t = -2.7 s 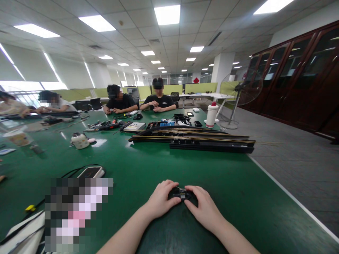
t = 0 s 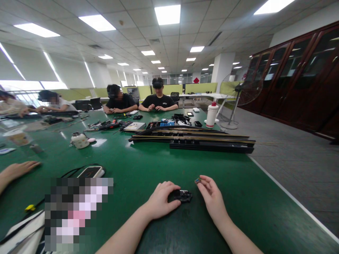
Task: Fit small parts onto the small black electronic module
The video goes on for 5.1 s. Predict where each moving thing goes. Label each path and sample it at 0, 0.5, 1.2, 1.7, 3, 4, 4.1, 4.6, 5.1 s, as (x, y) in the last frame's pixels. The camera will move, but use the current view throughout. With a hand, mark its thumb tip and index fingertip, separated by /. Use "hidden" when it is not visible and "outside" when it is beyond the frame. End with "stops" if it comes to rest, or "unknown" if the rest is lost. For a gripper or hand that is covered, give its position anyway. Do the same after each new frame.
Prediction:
tiny green circuit board: (197, 181) (201, 180) (200, 180) (200, 179) (184, 191) stops
left hand: (179, 204)/(181, 190) (178, 203)/(181, 190) (178, 204)/(181, 190) (178, 204)/(181, 190) (180, 205)/(181, 190) (180, 203)/(181, 190) (180, 203)/(181, 189) (178, 198)/(180, 186) (178, 197)/(180, 185)
right hand: (198, 182)/(200, 178) (201, 180)/(202, 176) (201, 180)/(201, 177) (201, 180)/(201, 177) (187, 196)/(184, 189) (187, 203)/(181, 197) (186, 202)/(182, 197) (188, 201)/(185, 188) (188, 198)/(185, 188)

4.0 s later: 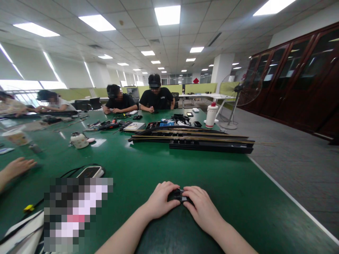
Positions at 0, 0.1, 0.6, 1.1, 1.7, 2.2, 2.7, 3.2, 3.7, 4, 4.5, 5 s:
tiny green circuit board: (182, 191) (182, 191) (183, 190) (183, 191) (183, 191) (182, 190) (182, 191) (182, 192) (184, 191) (187, 188) (192, 183) (196, 180)
right hand: (186, 202)/(180, 197) (186, 202)/(181, 197) (188, 201)/(184, 188) (187, 198)/(184, 188) (188, 197)/(184, 189) (188, 195)/(184, 188) (187, 197)/(184, 188) (185, 202)/(182, 197) (188, 195)/(185, 190) (189, 191)/(187, 187) (193, 185)/(193, 182) (198, 181)/(197, 178)

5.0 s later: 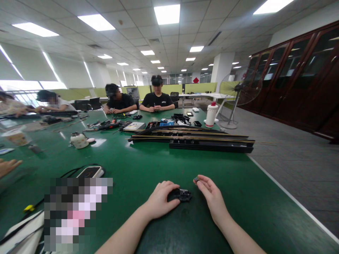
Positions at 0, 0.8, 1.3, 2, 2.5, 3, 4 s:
tiny green circuit board: (196, 180) (199, 178) (200, 177) (199, 178) (199, 178) (193, 182) (183, 191)
right hand: (198, 181)/(197, 177) (202, 179)/(200, 176) (201, 179)/(200, 176) (201, 179)/(200, 176) (199, 179)/(199, 176) (193, 185)/(192, 181) (189, 201)/(184, 187)

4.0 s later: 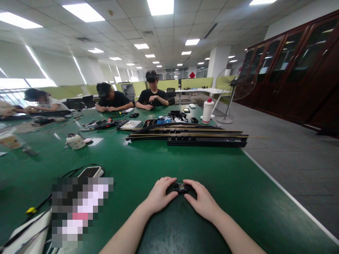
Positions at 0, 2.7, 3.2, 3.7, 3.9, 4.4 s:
right hand: (187, 195)/(182, 182) (192, 193)/(185, 180) (192, 192)/(185, 180) (192, 192)/(186, 180) (190, 187)/(185, 180) (182, 194)/(179, 190)

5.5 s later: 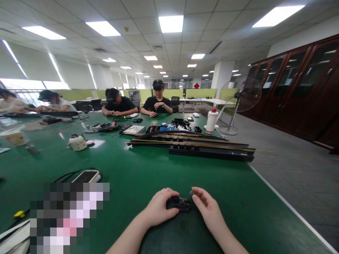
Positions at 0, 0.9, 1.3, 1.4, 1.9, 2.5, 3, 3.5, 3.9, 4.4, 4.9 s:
tiny green circuit board: (192, 193) (201, 187) (200, 187) (200, 187) (196, 189) (181, 199) stops
left hand: (176, 212)/(180, 197) (177, 212)/(180, 197) (177, 210)/(180, 197) (177, 211)/(180, 196) (179, 213)/(180, 196) (178, 212)/(180, 197) (178, 210)/(181, 194) (176, 204)/(180, 192) (175, 203)/(180, 191) (179, 212)/(180, 199) (176, 214)/(179, 198)
right hand: (192, 195)/(191, 189) (205, 188)/(200, 183) (204, 187)/(200, 183) (204, 187)/(201, 183) (197, 190)/(197, 185) (184, 208)/(180, 204) (187, 211)/(182, 198) (188, 210)/(184, 195) (187, 208)/(184, 194) (186, 210)/(182, 199) (185, 212)/(182, 206)

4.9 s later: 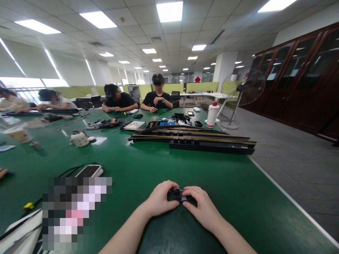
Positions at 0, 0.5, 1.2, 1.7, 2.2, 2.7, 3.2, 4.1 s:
tiny green circuit board: (182, 191) (182, 191) (188, 188) (192, 184) (195, 182) (197, 181) stops
right hand: (185, 202)/(181, 197) (186, 199)/(183, 194) (189, 191)/(188, 186) (192, 187)/(193, 183) (196, 184)/(197, 180) (199, 181)/(199, 177) stops

